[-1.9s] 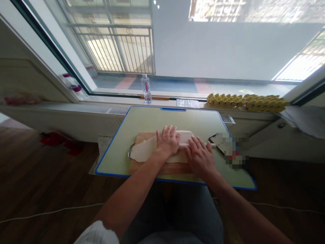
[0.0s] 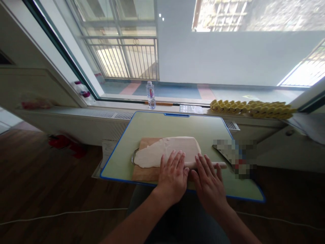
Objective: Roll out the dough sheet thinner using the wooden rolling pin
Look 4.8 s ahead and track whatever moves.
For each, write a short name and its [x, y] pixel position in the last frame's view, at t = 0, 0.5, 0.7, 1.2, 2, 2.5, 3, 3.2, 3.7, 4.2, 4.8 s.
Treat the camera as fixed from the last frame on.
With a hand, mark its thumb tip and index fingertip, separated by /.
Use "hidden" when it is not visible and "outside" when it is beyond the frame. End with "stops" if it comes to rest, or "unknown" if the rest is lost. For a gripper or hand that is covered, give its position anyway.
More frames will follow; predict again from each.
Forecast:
wooden rolling pin: [194, 165] [190, 155] [194, 166] [187, 146] [188, 148] [190, 155] [190, 154] [188, 148] [190, 149] [189, 158] [171, 157]
left hand: [187, 168]/[185, 154] [184, 152]/[183, 143] [189, 171]/[187, 155] [182, 137]/[178, 133] [183, 140]/[180, 134] [187, 154]/[185, 144] [187, 151]/[184, 143] [184, 140]/[182, 135] [185, 147]/[184, 139] [187, 162]/[186, 154] [164, 154]/[163, 152]
right hand: [195, 171]/[194, 157] [191, 154]/[191, 145] [196, 171]/[194, 157] [186, 139]/[186, 133] [187, 143]/[187, 136] [191, 156]/[191, 145] [191, 153]/[191, 144] [188, 142]/[188, 136] [189, 148]/[188, 141] [197, 159]/[194, 154] [178, 159]/[177, 155]

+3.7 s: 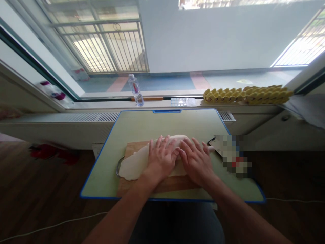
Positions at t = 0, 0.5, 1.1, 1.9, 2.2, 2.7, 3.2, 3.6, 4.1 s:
wooden rolling pin: [182, 151] [182, 161] [161, 163] [163, 151] [162, 154] [161, 151] [161, 152] [160, 141] [162, 153]
left hand: [177, 149]/[176, 139] [180, 167]/[178, 157] [152, 161]/[152, 158] [153, 141]/[152, 134] [153, 144]/[151, 136] [152, 139]/[152, 136] [152, 145]/[151, 139] [151, 131]/[152, 129] [155, 147]/[154, 139]
right hand: [181, 150]/[180, 141] [190, 163]/[187, 157] [169, 165]/[168, 160] [163, 141]/[166, 133] [162, 143]/[166, 135] [160, 141]/[164, 135] [160, 153]/[161, 142] [158, 134]/[161, 129] [162, 150]/[165, 140]

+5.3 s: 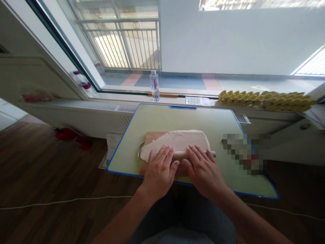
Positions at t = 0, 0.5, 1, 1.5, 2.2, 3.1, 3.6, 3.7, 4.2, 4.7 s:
wooden rolling pin: [181, 155] [181, 144] [183, 157] [181, 142] [181, 146] [187, 152] [187, 149] [188, 153] [195, 161] [198, 144]
left hand: [176, 160]/[176, 149] [175, 130]/[172, 124] [176, 149]/[173, 138] [175, 128]/[172, 122] [176, 136]/[176, 127] [179, 147]/[178, 137] [180, 141]/[179, 132] [182, 148]/[180, 138] [186, 163]/[189, 155] [191, 130]/[188, 127]
right hand: [185, 158]/[184, 148] [180, 133]/[182, 126] [182, 149]/[184, 139] [181, 128]/[185, 120] [182, 134]/[185, 126] [196, 146]/[198, 137] [194, 140]/[195, 132] [195, 147]/[196, 138] [201, 164]/[197, 157] [202, 147]/[201, 140]

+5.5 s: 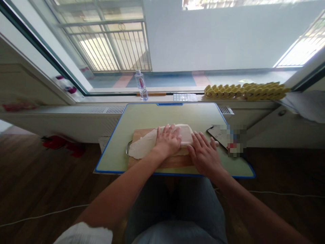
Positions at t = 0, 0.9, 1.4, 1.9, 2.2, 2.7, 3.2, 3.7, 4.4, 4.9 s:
wooden rolling pin: [189, 144] [191, 151] [190, 152] [170, 148] [159, 150] [158, 137] [157, 144] [156, 138] [160, 138] [159, 145]
left hand: [180, 136]/[179, 128] [184, 145]/[183, 135] [187, 152]/[185, 139] [166, 153]/[165, 145] [149, 141]/[149, 133] [147, 127]/[147, 125] [149, 138]/[149, 131] [150, 132]/[149, 127] [152, 126]/[152, 121] [151, 137]/[150, 130]
right hand: [189, 146]/[191, 134] [191, 155]/[193, 140] [189, 159]/[192, 144] [173, 152]/[171, 146] [161, 148]/[162, 142] [157, 130]/[160, 123] [159, 132]/[160, 126] [155, 125]/[157, 121] [158, 126]/[161, 120] [158, 135]/[160, 129]

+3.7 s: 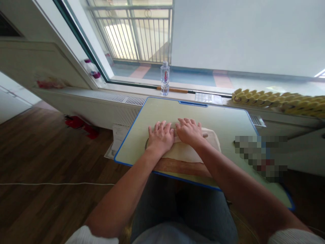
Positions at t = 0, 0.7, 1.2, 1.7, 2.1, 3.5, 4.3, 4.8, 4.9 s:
wooden rolling pin: [177, 138] [181, 138] [180, 146] [178, 133] [179, 141] [176, 130] [181, 141] [179, 157] [180, 155]
left hand: [173, 131]/[171, 124] [175, 125]/[174, 119] [174, 136]/[172, 129] [171, 122]/[169, 118] [172, 133]/[170, 127] [168, 120]/[169, 119] [177, 132]/[176, 124] [171, 155]/[174, 143] [171, 155]/[174, 144]
right hand: [178, 124]/[179, 120] [182, 126]/[184, 120] [181, 136]/[182, 129] [178, 115]/[180, 115] [180, 131]/[181, 126] [173, 120]/[174, 116] [180, 135]/[185, 127] [179, 166]/[181, 150] [181, 165]/[181, 151]

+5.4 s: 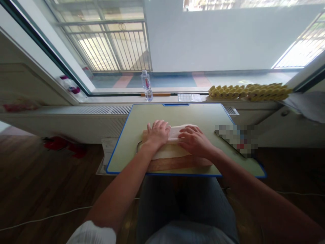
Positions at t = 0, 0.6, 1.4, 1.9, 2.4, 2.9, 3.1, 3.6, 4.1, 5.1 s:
wooden rolling pin: [174, 141] [175, 147] [177, 148] [183, 151] [183, 153] [174, 145] [169, 141] [170, 136] [171, 145] [173, 147]
left hand: [169, 126]/[168, 123] [171, 138]/[170, 128] [174, 141]/[173, 132] [178, 150]/[175, 139] [179, 154]/[175, 141] [169, 150]/[168, 145] [161, 144]/[158, 142] [165, 126]/[164, 121] [170, 138]/[168, 129] [172, 143]/[170, 133]
right hand: [178, 141]/[178, 138] [179, 141]/[181, 131] [181, 143]/[182, 133] [188, 139]/[190, 129] [188, 143]/[189, 133] [181, 131]/[179, 126] [175, 127]/[176, 123] [170, 122]/[171, 119] [172, 134]/[173, 125] [174, 138]/[175, 128]

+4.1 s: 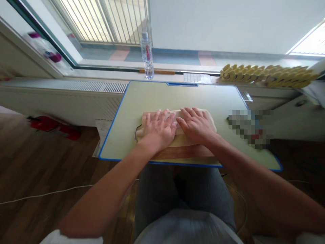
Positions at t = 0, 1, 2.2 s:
wooden rolling pin: [176, 131] [179, 134] [178, 123]
left hand: [175, 122]/[174, 112] [178, 128]/[176, 116] [176, 112]/[173, 107]
right hand: [179, 118]/[179, 108] [180, 123]/[181, 112] [177, 111]/[177, 105]

